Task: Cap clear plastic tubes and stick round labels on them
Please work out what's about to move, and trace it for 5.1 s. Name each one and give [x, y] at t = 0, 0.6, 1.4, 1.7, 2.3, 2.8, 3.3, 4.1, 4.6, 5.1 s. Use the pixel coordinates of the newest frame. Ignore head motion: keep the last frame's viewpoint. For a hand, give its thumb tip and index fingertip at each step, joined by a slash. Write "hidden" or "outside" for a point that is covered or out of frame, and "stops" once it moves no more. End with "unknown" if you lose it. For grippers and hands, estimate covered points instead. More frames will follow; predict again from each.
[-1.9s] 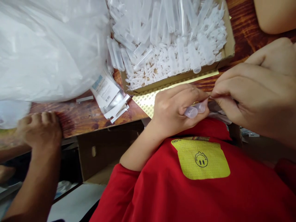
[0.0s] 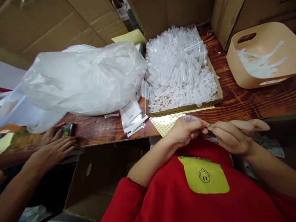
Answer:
pair of clear plastic tubes: [189, 119] [187, 126] [198, 141] [198, 141] [198, 142] [198, 142] [198, 143] [197, 142] [189, 138] [187, 139]
left hand: [208, 124]/[207, 127] [207, 127]/[203, 129] [212, 143]/[205, 137] [205, 137]/[202, 138] [209, 140]/[201, 141] [212, 142]/[199, 144] [210, 143]/[198, 145] [207, 149]/[199, 148] [200, 142]/[197, 143] [200, 141]/[198, 139]
right hand: [216, 133]/[209, 134] [215, 128]/[221, 130] [203, 140]/[202, 144] [201, 137]/[197, 142] [201, 136]/[199, 144] stops

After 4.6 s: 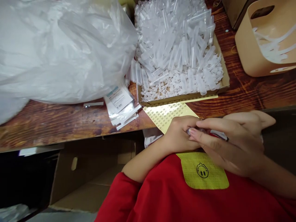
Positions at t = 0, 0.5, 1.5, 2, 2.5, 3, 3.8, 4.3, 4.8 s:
pair of clear plastic tubes: [192, 131] [191, 133] [167, 130] [173, 129] [174, 129] [174, 129] [175, 130] [171, 129] [209, 82]
left hand: [205, 135]/[202, 137] [207, 135]/[205, 133] [186, 117]/[189, 115] [200, 132]/[182, 121] [200, 135]/[169, 126] [199, 134]/[170, 126] [198, 137]/[174, 128] [199, 136]/[169, 114] [158, 134]/[160, 139]

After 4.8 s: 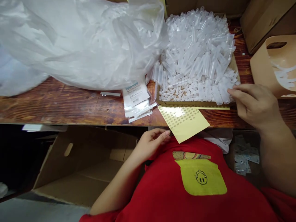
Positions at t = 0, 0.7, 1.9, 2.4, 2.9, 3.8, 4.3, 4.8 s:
left hand: [171, 133]/[169, 138] [190, 130]/[188, 123] [194, 125]/[192, 128] [193, 126]/[191, 127] [193, 126]/[190, 129] stops
right hand: [237, 97]/[225, 90] [194, 127]/[191, 125] [194, 122]/[196, 127] [196, 121]/[192, 124] [194, 122]/[195, 126] stops

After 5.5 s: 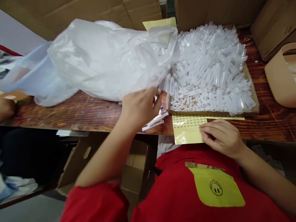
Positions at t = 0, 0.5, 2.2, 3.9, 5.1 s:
clear plastic tube: hidden hidden [174, 141] [159, 138] hidden
left hand: [160, 98]/[159, 99] [169, 84]/[173, 86] [188, 142]/[193, 140] [171, 136]/[170, 141] [202, 131]/[195, 141]

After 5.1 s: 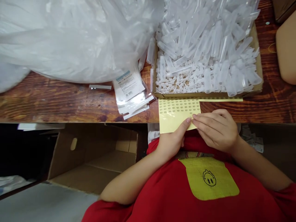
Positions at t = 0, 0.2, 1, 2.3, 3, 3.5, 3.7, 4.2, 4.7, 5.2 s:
clear plastic tube: hidden hidden hidden hidden [161, 154] [162, 151] [162, 149] [164, 148] [174, 149] [280, 72]
left hand: [193, 118]/[185, 129] [189, 119]/[184, 128] [192, 119]/[190, 138] [192, 131]/[182, 136] [167, 168]/[159, 152] [168, 163]/[158, 148] [169, 161]/[160, 144] [173, 160]/[165, 141] [171, 165]/[169, 143] [150, 126]/[148, 135]
right hand: [198, 127]/[190, 123] [199, 133]/[189, 129] [197, 116]/[194, 121] [197, 113]/[198, 118] [178, 163]/[163, 160] [175, 160]/[163, 161] [172, 158]/[165, 160] [174, 148]/[164, 157] [176, 152]/[172, 152] [269, 89]/outside

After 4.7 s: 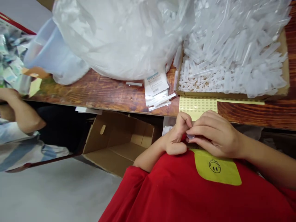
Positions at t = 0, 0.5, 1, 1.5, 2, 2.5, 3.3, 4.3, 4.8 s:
yellow sheet of round labels: [198, 107] [198, 107] [204, 115] [194, 111] [192, 108] [191, 108] [193, 114] [192, 111] [192, 111]
clear plastic tube: [191, 136] outside hidden hidden hidden hidden hidden hidden hidden
clear plastic tube: hidden hidden hidden hidden hidden hidden hidden [169, 75] [195, 108]
left hand: [186, 150]/[187, 130] [170, 117]/[167, 125] [194, 124]/[191, 128] [188, 123]/[187, 124] [186, 123]/[188, 123] [185, 123]/[189, 123] [182, 117]/[181, 121] [172, 83]/[180, 73] [192, 114]/[206, 95]
right hand: [192, 138]/[189, 137] [290, 92]/outside [239, 108]/[251, 93] [194, 121]/[192, 120] [191, 120]/[190, 125] [188, 118]/[191, 126] [201, 113]/[196, 115] [208, 112]/[203, 112] [200, 116]/[198, 111]

